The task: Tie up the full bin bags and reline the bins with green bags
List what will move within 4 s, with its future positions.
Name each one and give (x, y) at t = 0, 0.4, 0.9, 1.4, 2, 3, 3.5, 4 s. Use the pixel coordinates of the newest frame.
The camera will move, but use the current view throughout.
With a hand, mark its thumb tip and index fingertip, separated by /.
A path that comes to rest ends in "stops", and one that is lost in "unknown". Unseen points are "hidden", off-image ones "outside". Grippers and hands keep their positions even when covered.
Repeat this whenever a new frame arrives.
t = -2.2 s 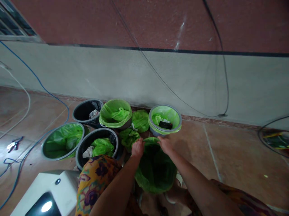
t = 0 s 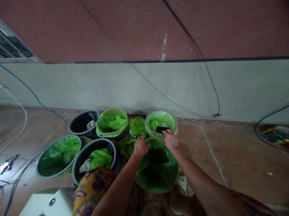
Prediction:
grey plastic bin rim ring: (162, 123) (161, 121) (152, 150) (154, 157) (157, 156) (154, 160) (154, 161) (154, 162)
left hand: (148, 144)/(144, 136) (144, 148)/(141, 141) (131, 139)/(133, 141) (134, 153)/(134, 154) (141, 152)/(139, 154) (137, 158)/(136, 158) (136, 160)/(137, 160) (136, 163)/(135, 168)
right hand: (165, 136)/(163, 134) (164, 131)/(162, 130) (158, 176)/(153, 173) (176, 157)/(177, 153) (180, 159)/(178, 155) (176, 164)/(175, 159) (175, 166)/(174, 159) unknown

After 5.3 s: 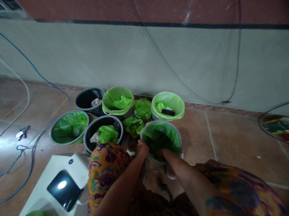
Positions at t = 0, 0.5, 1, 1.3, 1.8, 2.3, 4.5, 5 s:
grey plastic bin rim ring: (162, 142) (162, 142) (163, 142) (163, 141) (164, 142) (161, 142) hidden (112, 116)

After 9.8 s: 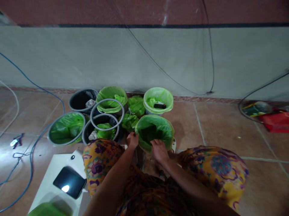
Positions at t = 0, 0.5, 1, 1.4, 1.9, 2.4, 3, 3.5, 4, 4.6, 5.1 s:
grey plastic bin rim ring: (107, 115) (107, 115) (107, 115) (107, 115) (107, 115) (107, 115) (107, 115) (108, 116) (108, 107) (162, 131) (158, 129)
left hand: (137, 134)/(137, 136) (139, 134)/(135, 133) (161, 152)/(162, 148) (157, 152)/(158, 151) (160, 150)/(161, 142) (162, 151)/(162, 144) (160, 150)/(156, 140) (95, 127)/(93, 131) (96, 121)/(98, 122) (147, 131)/(146, 133) (146, 124)/(145, 128)

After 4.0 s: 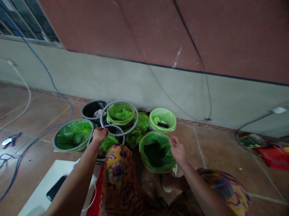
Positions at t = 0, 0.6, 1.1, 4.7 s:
grey plastic bin rim ring: (119, 118) (166, 150) (162, 147) (155, 151)
left hand: (108, 130)/(109, 132) (153, 147)/(153, 149) (153, 140)/(151, 144) (141, 146)/(141, 147)
right hand: (170, 140)/(171, 137) (185, 149)/(183, 149) (178, 151)/(177, 155) (173, 150)/(172, 151)

